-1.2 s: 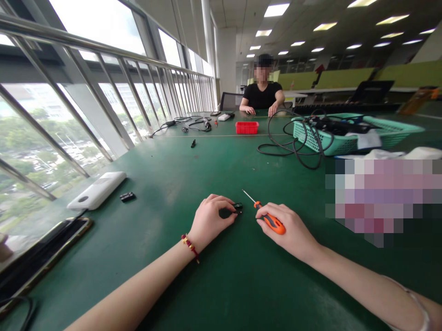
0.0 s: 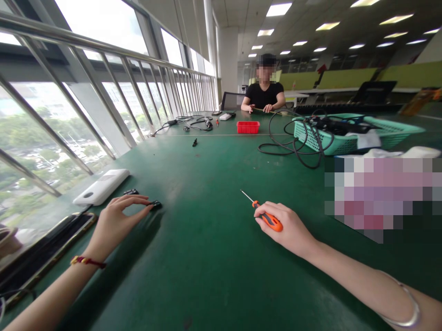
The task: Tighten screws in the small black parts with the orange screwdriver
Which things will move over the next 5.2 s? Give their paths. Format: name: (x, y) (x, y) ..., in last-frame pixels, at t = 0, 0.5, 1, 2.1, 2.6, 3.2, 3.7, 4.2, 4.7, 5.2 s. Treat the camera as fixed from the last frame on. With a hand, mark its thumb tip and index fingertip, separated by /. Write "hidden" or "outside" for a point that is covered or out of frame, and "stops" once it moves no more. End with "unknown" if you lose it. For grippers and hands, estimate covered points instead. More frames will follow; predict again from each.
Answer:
orange and black screwdriver: (265, 216) (265, 216) (265, 216) (267, 209) (268, 209) (266, 208) (282, 206) (282, 215) (283, 218) (282, 209)
small black plastic part: (155, 204) (155, 205) (156, 204) (253, 211) (253, 211) (254, 210) (249, 207) (242, 202) stops
left hand: (153, 209)/(150, 206) (154, 207)/(151, 207) (159, 201)/(153, 206) (251, 215)/(254, 213) (251, 215)/(253, 213) (252, 213)/(253, 212) (243, 210)/(247, 210) (236, 207)/(240, 205) stops
right hand: (260, 221)/(257, 222) (260, 221)/(257, 222) (259, 221)/(256, 222) (260, 214)/(257, 211) (261, 212)/(259, 212) (261, 213)/(257, 211) (273, 208)/(272, 199) (273, 214)/(275, 215) (271, 217)/(274, 217) (276, 214)/(284, 205)

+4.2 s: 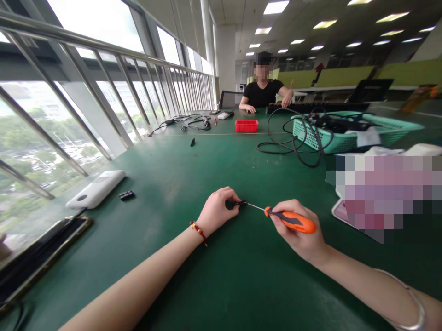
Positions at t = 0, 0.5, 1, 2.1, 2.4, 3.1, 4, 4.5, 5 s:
orange and black screwdriver: (283, 217) (284, 220) (283, 211) (285, 213) (287, 214) hidden (282, 226) (282, 229) (277, 224)
right hand: (273, 216)/(276, 217) (271, 219)/(275, 219) (276, 215)/(285, 206) (277, 216)/(286, 207) (278, 214)/(284, 212) unknown

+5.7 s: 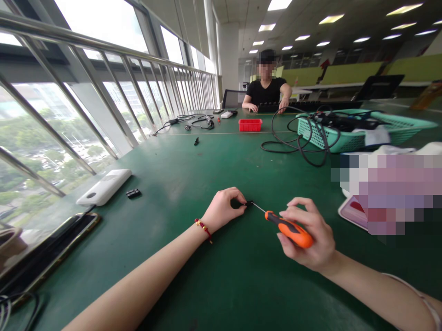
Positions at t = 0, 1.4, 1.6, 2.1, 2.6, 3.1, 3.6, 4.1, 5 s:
orange and black screwdriver: (283, 225) (286, 226) (281, 221) (280, 219) (277, 224) (276, 223) (274, 220) (274, 221) (275, 228)
right hand: (279, 233)/(282, 218) (280, 231)/(284, 216) (282, 230)/(286, 214) (278, 225)/(277, 215) (277, 228)/(271, 225) (276, 229)/(271, 220) (278, 227)/(278, 213) (277, 230)/(278, 216) (273, 233)/(273, 223)

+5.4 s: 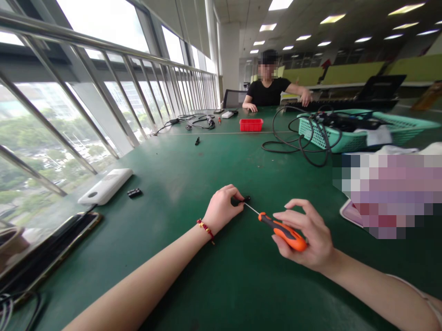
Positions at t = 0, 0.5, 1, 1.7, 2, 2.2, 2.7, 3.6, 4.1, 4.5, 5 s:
orange and black screwdriver: (276, 227) (273, 222) (277, 228) (276, 228) (274, 226) (274, 224) (275, 224) (276, 227) (275, 234) (280, 199) (268, 206)
small black plastic part: (246, 200) (246, 200) (246, 200) (245, 199) (246, 200) (246, 200) (246, 200) (247, 200) (246, 199) (250, 203) (256, 211)
left hand: (240, 204)/(243, 204) (240, 204)/(242, 204) (240, 205)/(242, 204) (240, 204)/(242, 203) (239, 204)/(242, 204) (240, 205)/(242, 204) (240, 205)/(242, 204) (240, 205)/(242, 204) (240, 204)/(241, 203) (245, 207)/(247, 205) (252, 213)/(253, 212)
right hand: (274, 233)/(277, 218) (277, 234)/(280, 220) (275, 233)/(278, 217) (272, 234)/(274, 222) (273, 235)/(275, 223) (275, 233)/(277, 221) (275, 232)/(279, 220) (274, 233)/(276, 222) (273, 241)/(265, 230) (276, 207)/(272, 202) (264, 214)/(260, 209)

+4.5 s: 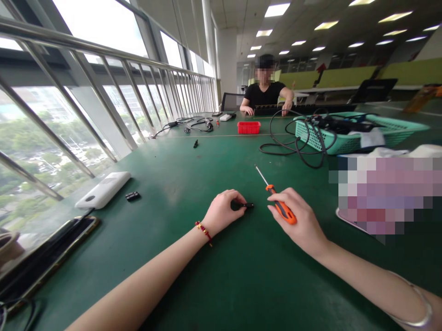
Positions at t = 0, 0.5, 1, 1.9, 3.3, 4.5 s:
orange and black screwdriver: (278, 201) (266, 208) (269, 207) (268, 211) (270, 210) (266, 216)
small black plastic part: (248, 205) (254, 213) (254, 210) (256, 213) (175, 202) (170, 202)
left hand: (243, 209)/(245, 207) (250, 215)/(251, 214) (250, 214)/(251, 211) (254, 216)/(254, 215) (178, 209)/(174, 208) (171, 205)/(166, 205)
right hand: (273, 209)/(269, 204) (262, 216)/(258, 211) (265, 212)/(260, 210) (264, 215)/(260, 213) (267, 216)/(261, 215) (265, 222)/(258, 220)

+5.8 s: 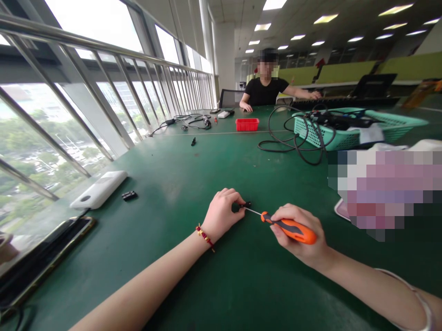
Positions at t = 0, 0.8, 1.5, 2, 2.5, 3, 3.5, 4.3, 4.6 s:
orange and black screwdriver: (282, 225) (279, 226) (277, 229) (276, 232) (272, 231) (273, 229) (272, 228) (271, 230) (272, 236)
right hand: (272, 226)/(274, 224) (274, 230)/(280, 218) (271, 234)/(275, 222) (268, 234)/(272, 225) (266, 233)/(267, 224) (266, 232)/(268, 222) (266, 234)/(269, 221) (270, 239)/(271, 229) (273, 256)/(266, 236)

